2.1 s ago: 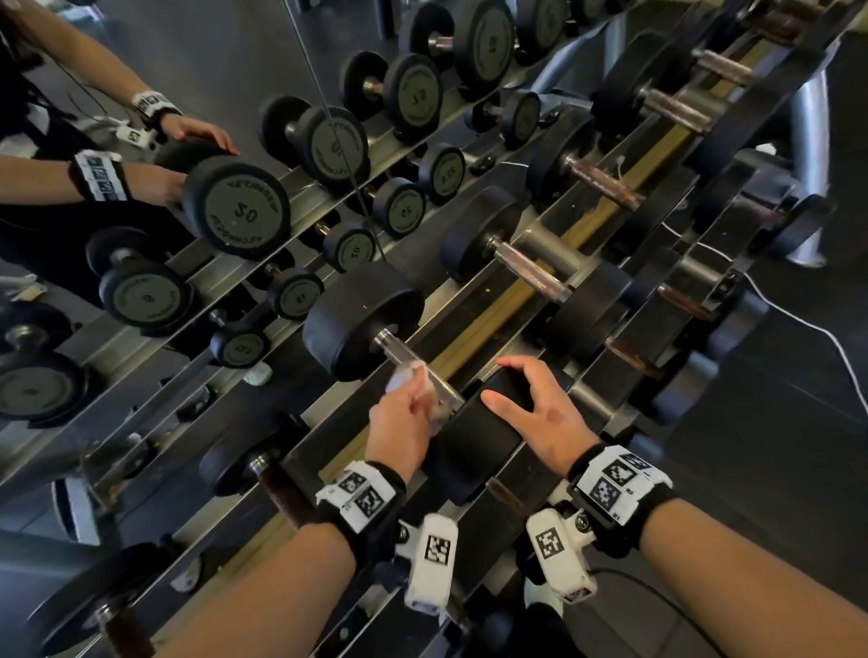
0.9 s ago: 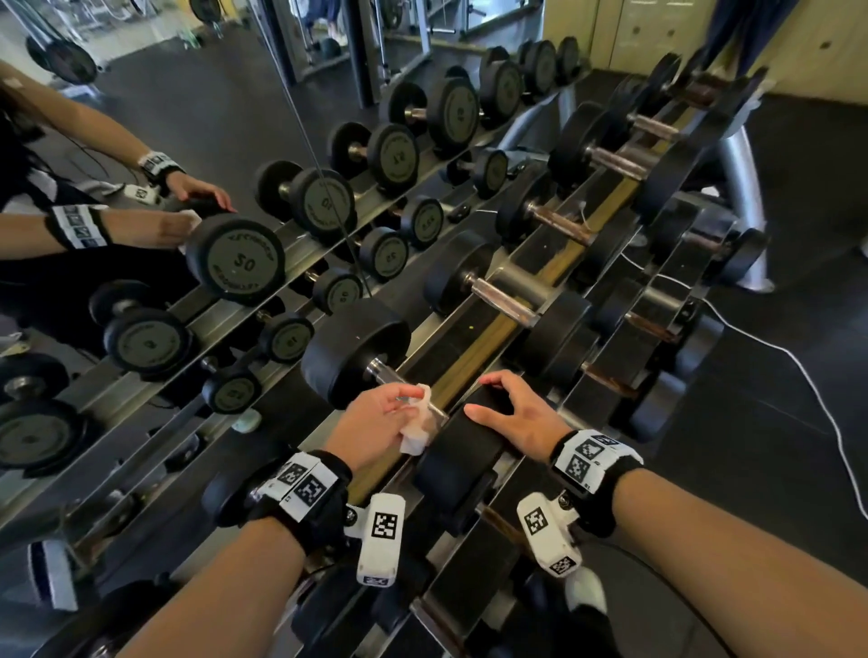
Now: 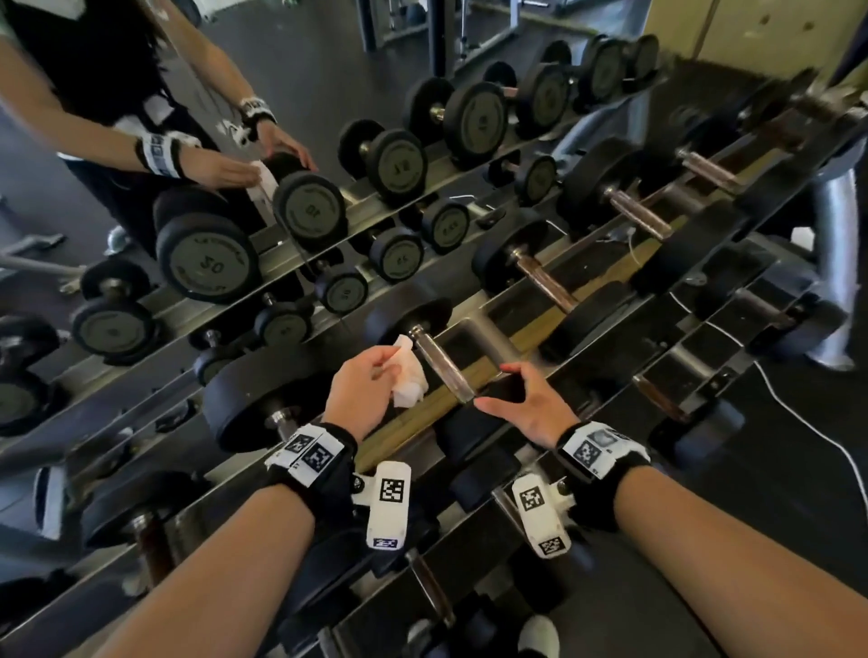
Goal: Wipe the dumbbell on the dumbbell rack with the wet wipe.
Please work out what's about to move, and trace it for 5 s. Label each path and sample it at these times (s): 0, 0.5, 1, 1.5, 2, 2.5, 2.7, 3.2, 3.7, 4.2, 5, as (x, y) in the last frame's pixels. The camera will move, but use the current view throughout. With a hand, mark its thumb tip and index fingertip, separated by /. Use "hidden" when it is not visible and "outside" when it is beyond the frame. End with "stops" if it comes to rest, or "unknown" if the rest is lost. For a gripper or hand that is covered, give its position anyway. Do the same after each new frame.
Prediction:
white wet wipe: (407, 373) (446, 344) (464, 367) (448, 365) (446, 352) (446, 348) (465, 377) (459, 382) (455, 383) (428, 375) (430, 374)
left hand: (395, 363)/(403, 351) (443, 360)/(456, 346) (459, 388)/(481, 383) (439, 371)/(459, 365) (436, 366)/(463, 353) (450, 375)/(461, 352) (449, 402)/(481, 389) (437, 412)/(473, 392) (446, 402)/(466, 383) (414, 363)/(416, 352) (427, 351)/(423, 353)

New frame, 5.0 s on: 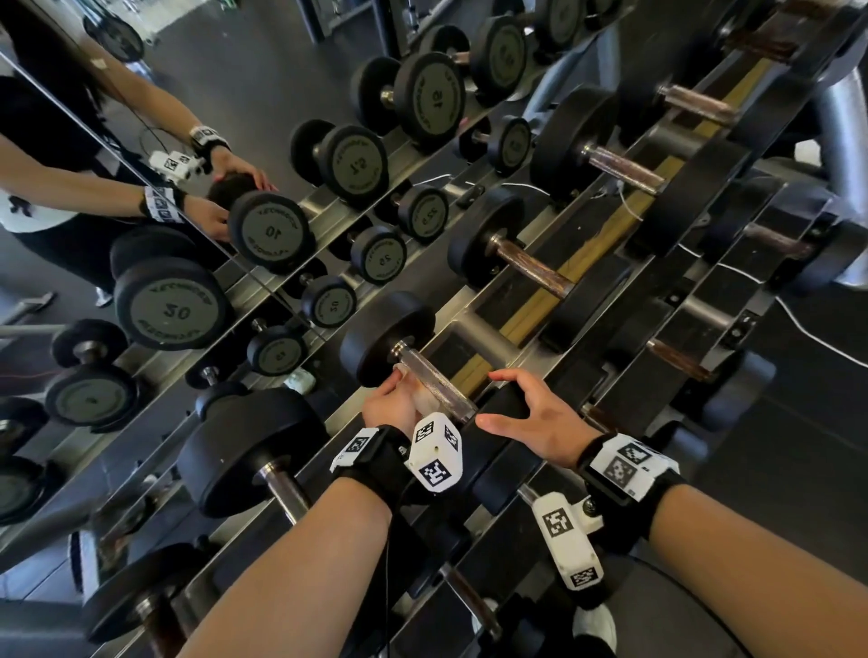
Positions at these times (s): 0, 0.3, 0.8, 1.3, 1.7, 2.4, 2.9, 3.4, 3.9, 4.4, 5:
white wet wipe: (420, 395) (429, 395) (422, 385) (423, 389) (418, 389) (439, 416) (444, 417) (440, 403) (412, 371) (455, 384) (432, 373)
left hand: (411, 371)/(409, 372) (422, 391)/(414, 374) (425, 393)/(406, 367) (424, 382)/(424, 366) (413, 394)/(411, 365) (438, 432)/(438, 388) (442, 433)/(459, 396) (433, 416)/(432, 375) (411, 370)/(423, 347) (436, 411)/(473, 397) (405, 398)/(436, 351)

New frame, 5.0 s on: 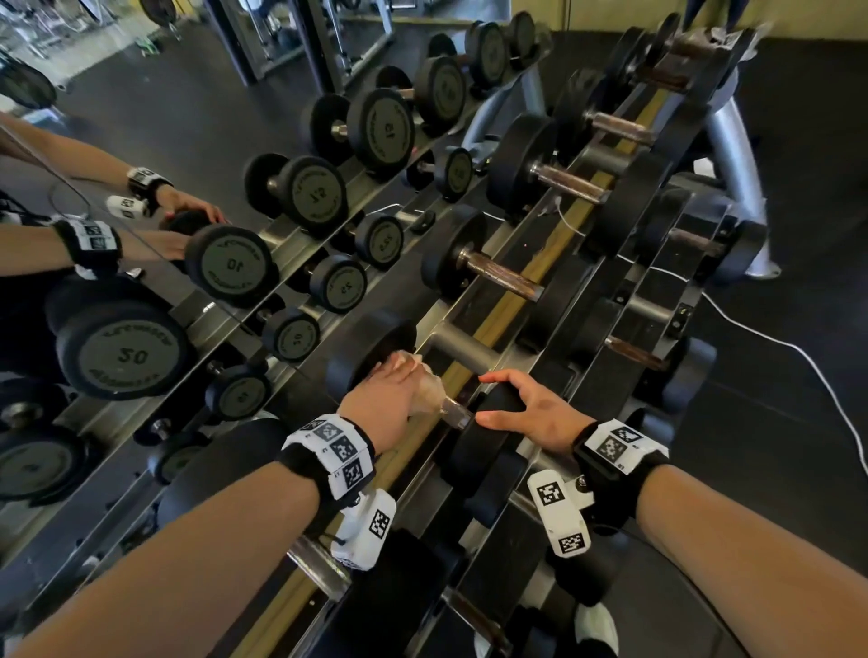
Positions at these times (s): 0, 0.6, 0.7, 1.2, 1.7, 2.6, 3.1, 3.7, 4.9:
white wet wipe: (422, 385) (432, 390) (444, 401) (448, 402) (448, 387) (479, 261) (493, 260) (526, 276) (507, 271)
left hand: (398, 413)/(423, 363) (411, 426)/(434, 375) (423, 437)/(452, 389) (447, 418)/(457, 391) (452, 385)/(449, 361) (480, 274)/(474, 242) (496, 300)/(506, 250) (540, 280)/(546, 267) (503, 271)/(509, 255)
right hand: (477, 422)/(478, 381) (477, 422)/(479, 382) (479, 421)/(480, 382) (476, 421)/(480, 387) (495, 358)/(491, 342) (536, 291)/(548, 244) (560, 277)/(561, 252) (557, 279)/(557, 254) (550, 285)/(559, 249)

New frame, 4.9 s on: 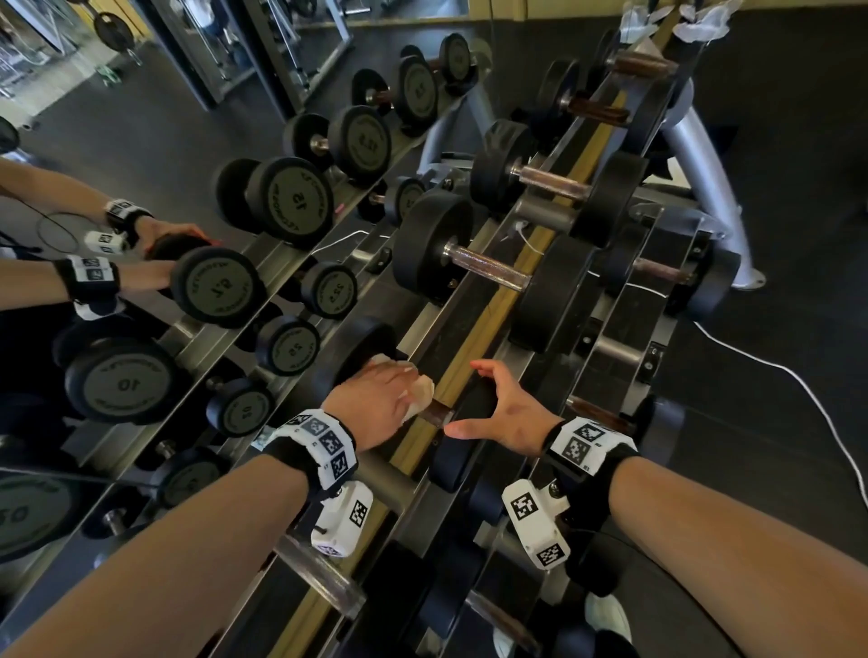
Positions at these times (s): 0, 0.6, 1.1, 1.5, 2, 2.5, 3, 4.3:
white wet wipe: (414, 391) (438, 402) (423, 388) (427, 402) (415, 408) (379, 424) (393, 397) (394, 399)
left hand: (407, 395)/(418, 366) (435, 411)/(446, 379) (437, 425)/(453, 404) (431, 410)/(445, 396) (412, 447)/(421, 395) (369, 392)/(370, 388) (381, 380)/(383, 382) (388, 398)/(388, 386)
right hand: (448, 431)/(470, 364) (448, 432)/(469, 363) (449, 431)/(470, 363) (448, 431)/(469, 362) (451, 431)/(466, 364) (449, 434)/(463, 367) (458, 425)/(464, 369) (463, 418)/(462, 374)

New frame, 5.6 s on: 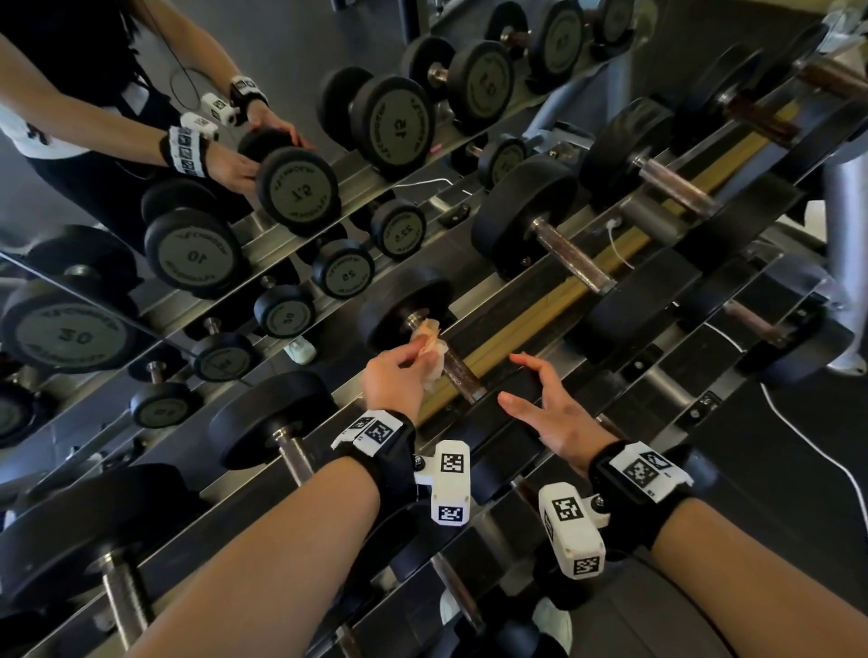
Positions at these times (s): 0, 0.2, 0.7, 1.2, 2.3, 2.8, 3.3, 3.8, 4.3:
white wet wipe: (429, 349) (441, 362) (438, 349) (425, 341) (466, 369) (478, 373) (475, 373) (415, 347) (443, 352)
left hand: (431, 349)/(424, 338) (445, 366)/(441, 355) (438, 348)/(432, 343) (427, 341)/(418, 335) (467, 365)/(466, 359) (475, 384)/(479, 372) (469, 381)/(478, 375) (408, 343)/(420, 326) (441, 342)/(458, 332)
right hand: (501, 401)/(511, 357) (500, 401)/(510, 358) (501, 402)/(510, 359) (500, 400)/(510, 358) (498, 398)/(510, 357) (498, 399)/(510, 357) (497, 396)/(511, 358) (491, 398)/(503, 355) (476, 336)/(469, 317)

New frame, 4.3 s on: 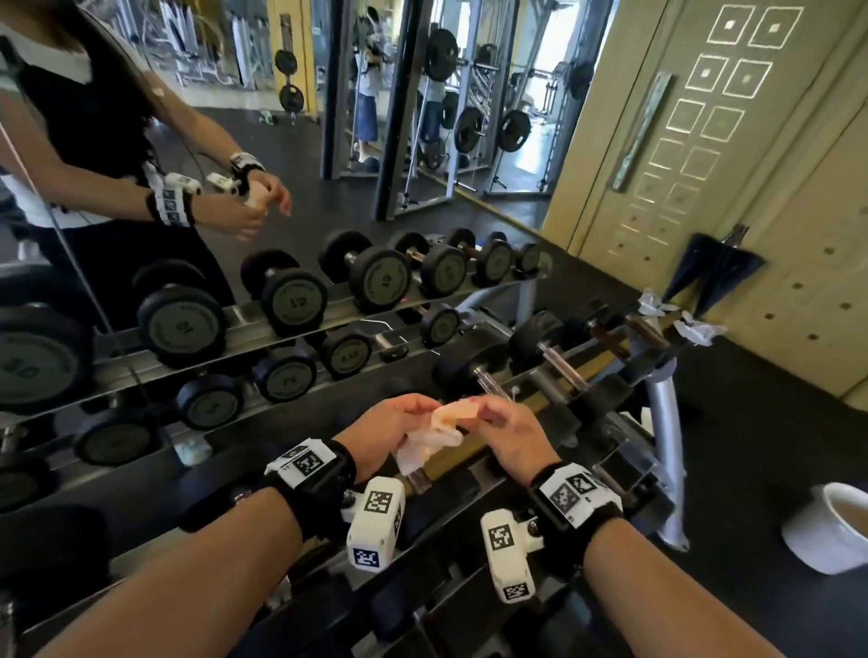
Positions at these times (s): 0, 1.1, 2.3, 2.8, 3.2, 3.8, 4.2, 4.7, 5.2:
white wet wipe: (434, 431) (614, 443) (542, 388) (509, 385) (475, 388) (484, 391) (506, 416) (502, 404) (499, 403)
left hand: (435, 424)/(446, 420) (562, 415)/(569, 413) (539, 381)/(542, 377) (506, 375)/(498, 371) (472, 390)/(464, 380) (493, 392)/(487, 383) (512, 420)/(512, 411) (505, 406)/(512, 397) (504, 404)/(509, 391)
right hand: (458, 424)/(456, 411) (634, 410)/(635, 400) (545, 359)/(544, 359) (540, 373)/(541, 371) (549, 403)/(543, 400) stops

